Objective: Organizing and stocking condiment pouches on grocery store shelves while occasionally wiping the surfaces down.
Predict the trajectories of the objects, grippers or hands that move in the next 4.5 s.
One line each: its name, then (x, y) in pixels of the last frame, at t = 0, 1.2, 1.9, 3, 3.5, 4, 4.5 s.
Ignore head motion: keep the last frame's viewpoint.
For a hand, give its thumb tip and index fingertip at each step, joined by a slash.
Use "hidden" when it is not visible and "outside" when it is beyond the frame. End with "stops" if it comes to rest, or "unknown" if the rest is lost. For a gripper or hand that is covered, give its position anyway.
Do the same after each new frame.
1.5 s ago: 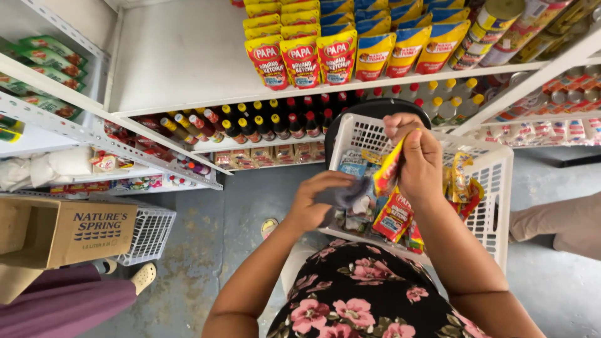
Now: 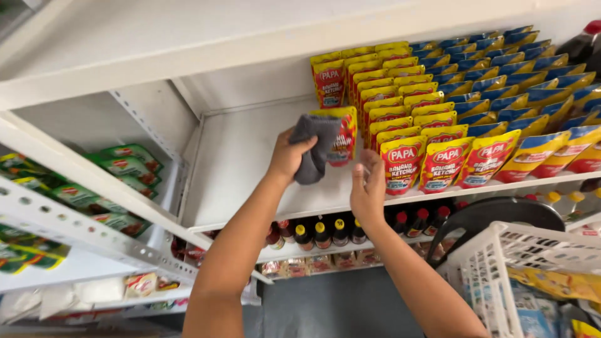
gray cloth: (315, 146) (319, 91) (306, 90) (469, 335) outside outside outside
Papa banana ketchup pouch: (339, 136) (334, 90) (331, 108) stops
left hand: (317, 138)/(319, 128) (320, 85)/(321, 79) (307, 81)/(306, 75) (446, 308)/(469, 305) outside outside outside
right hand: (357, 166)/(363, 155) (316, 180)/(326, 159) (317, 185)/(328, 169) (554, 323)/(548, 306) outside outside outside

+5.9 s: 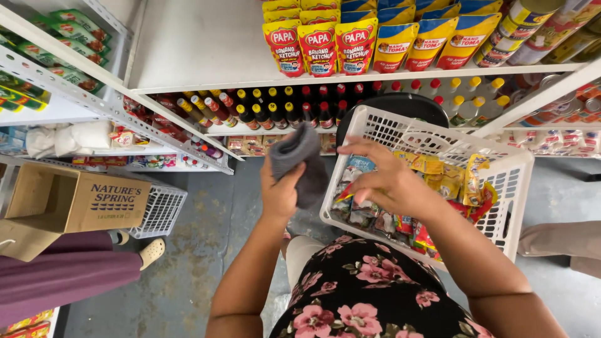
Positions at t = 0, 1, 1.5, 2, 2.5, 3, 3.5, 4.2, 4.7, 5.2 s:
gray cloth: (302, 163) (259, 172) (178, 132) (186, 123) (208, 94) outside outside outside outside (214, 75)
Papa banana ketchup pouch: (347, 192) (284, 149) (195, 123) (199, 107) (221, 77) outside outside outside outside outside
left hand: (303, 164)/(295, 137) (257, 177)/(267, 152) (177, 131)/(184, 117) (187, 125)/(195, 114) (207, 92)/(212, 84) outside outside outside outside (211, 73)/(212, 63)
right hand: (349, 199)/(354, 188) (294, 127)/(298, 129) (220, 119)/(221, 122) (224, 93)/(217, 101) (247, 71)/(243, 74) (250, 81)/(251, 71) (244, 96)/(238, 81) (253, 94)/(245, 80) (263, 96)/(255, 82) (257, 98)/(256, 90)

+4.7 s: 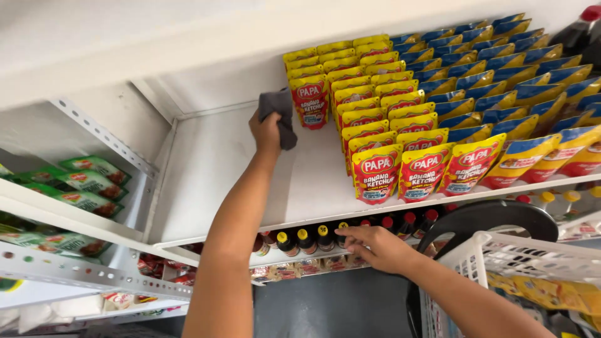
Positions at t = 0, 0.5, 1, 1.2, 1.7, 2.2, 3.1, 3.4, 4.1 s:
gray cloth: (279, 115) (298, 243) (415, 337) outside outside outside outside outside (289, 310)
left hand: (277, 114)/(277, 110) (295, 242)/(291, 226) (407, 330)/(407, 312) outside/(472, 334) outside outside outside/(332, 322) outside/(255, 319) (289, 317)/(288, 278)
right hand: (352, 249)/(337, 231) (363, 266)/(357, 254) outside/(556, 323) outside/(560, 334) outside/(558, 327) outside (405, 298)/(358, 296) (370, 276)/(321, 281) outside

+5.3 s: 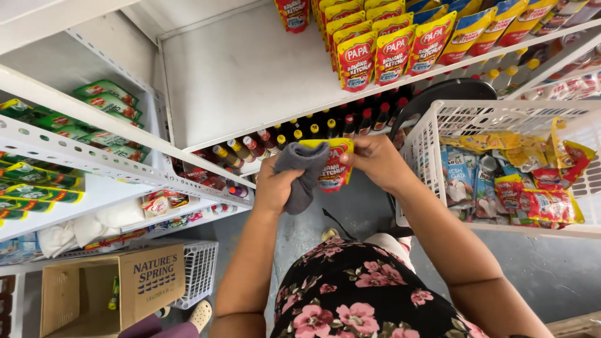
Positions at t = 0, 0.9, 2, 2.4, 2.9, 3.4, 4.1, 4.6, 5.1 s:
gray cloth: (302, 174) (299, 117) (282, 2) (284, 3) (278, 11) (312, 106) (438, 164) (501, 153) (502, 155)
Papa banana ketchup pouch: (332, 165) (323, 96) outside outside (300, 3) stops
left hand: (302, 170)/(308, 156) (301, 113)/(303, 102) outside outside (277, 8)/outside (309, 101)/(308, 92) (437, 151)/(442, 145) (503, 148)/(495, 139) (508, 158)/(497, 140)
right hand: (342, 153)/(335, 148) (356, 97)/(352, 87) (334, 135)/(326, 117) (334, 137)/(324, 118) (335, 136)/(327, 119) (342, 140)/(337, 132) (520, 148)/(518, 144) (537, 167)/(532, 157) (512, 179)/(512, 170)

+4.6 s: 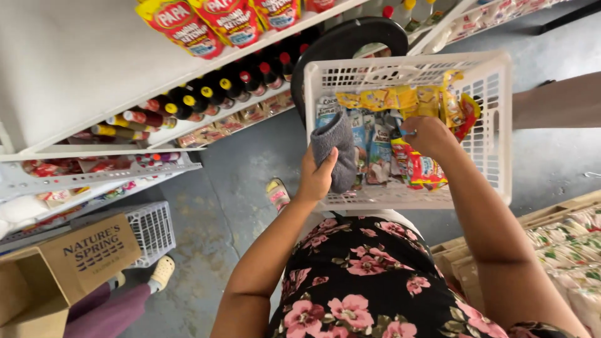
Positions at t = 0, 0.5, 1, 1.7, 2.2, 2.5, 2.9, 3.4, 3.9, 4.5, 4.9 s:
gray cloth: (336, 150) (340, 151) (282, 144) (152, 200) (83, 193) (139, 208) (94, 216) (105, 199) (126, 201) (92, 208) (79, 168)
Papa banana ketchup pouch: (401, 156) (398, 156) (354, 102) (186, 188) (165, 189) (160, 199) (171, 186) (177, 194) (161, 195) (134, 189) (127, 146)
left hand: (334, 147)/(334, 133) (343, 154)/(337, 133) (288, 147)/(275, 133) (167, 210)/(137, 186) (103, 195)/(87, 175) (142, 212)/(128, 196) (104, 226)/(89, 211) (113, 203)/(97, 181) (136, 197)/(132, 175) (94, 199)/(101, 186) (80, 157)/(83, 141)
right hand: (405, 136)/(403, 124) (388, 147)/(390, 136) (372, 115)/(382, 114) (164, 183)/(177, 170) (164, 168)/(153, 171) (170, 161)/(159, 161) (170, 154)/(154, 160) (179, 165)/(168, 174) (163, 170)/(153, 168) (148, 147)/(140, 157) (148, 113)/(153, 118)

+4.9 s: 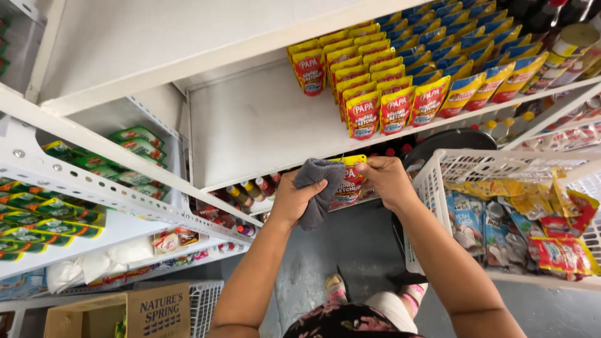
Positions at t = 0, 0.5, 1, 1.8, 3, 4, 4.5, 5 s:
gray cloth: (317, 189) (298, 120) (299, 82) (306, 70) (339, 189) (500, 231) (497, 233) (488, 211)
Papa banana ketchup pouch: (348, 181) (326, 108) (321, 70) (324, 67) (333, 69) hidden hidden hidden
red and yellow sauce packet: (562, 256) (562, 256) (562, 256) (562, 256) (562, 256) (570, 267) (562, 253) (565, 194)
left hand: (326, 180)/(327, 171) (303, 109)/(305, 104) (303, 69)/(302, 67) (308, 59)/(307, 56) (331, 173)/(344, 168) (502, 229)/(505, 219) (500, 231)/(496, 214) (503, 217)/(473, 196)
right hand: (359, 163)/(355, 169) (389, 126)/(378, 127) (391, 128)/(379, 135) (350, 171)/(346, 171) (391, 199)/(386, 200) (554, 262)/(523, 246) (551, 245)/(523, 235) (593, 219)/(569, 184)

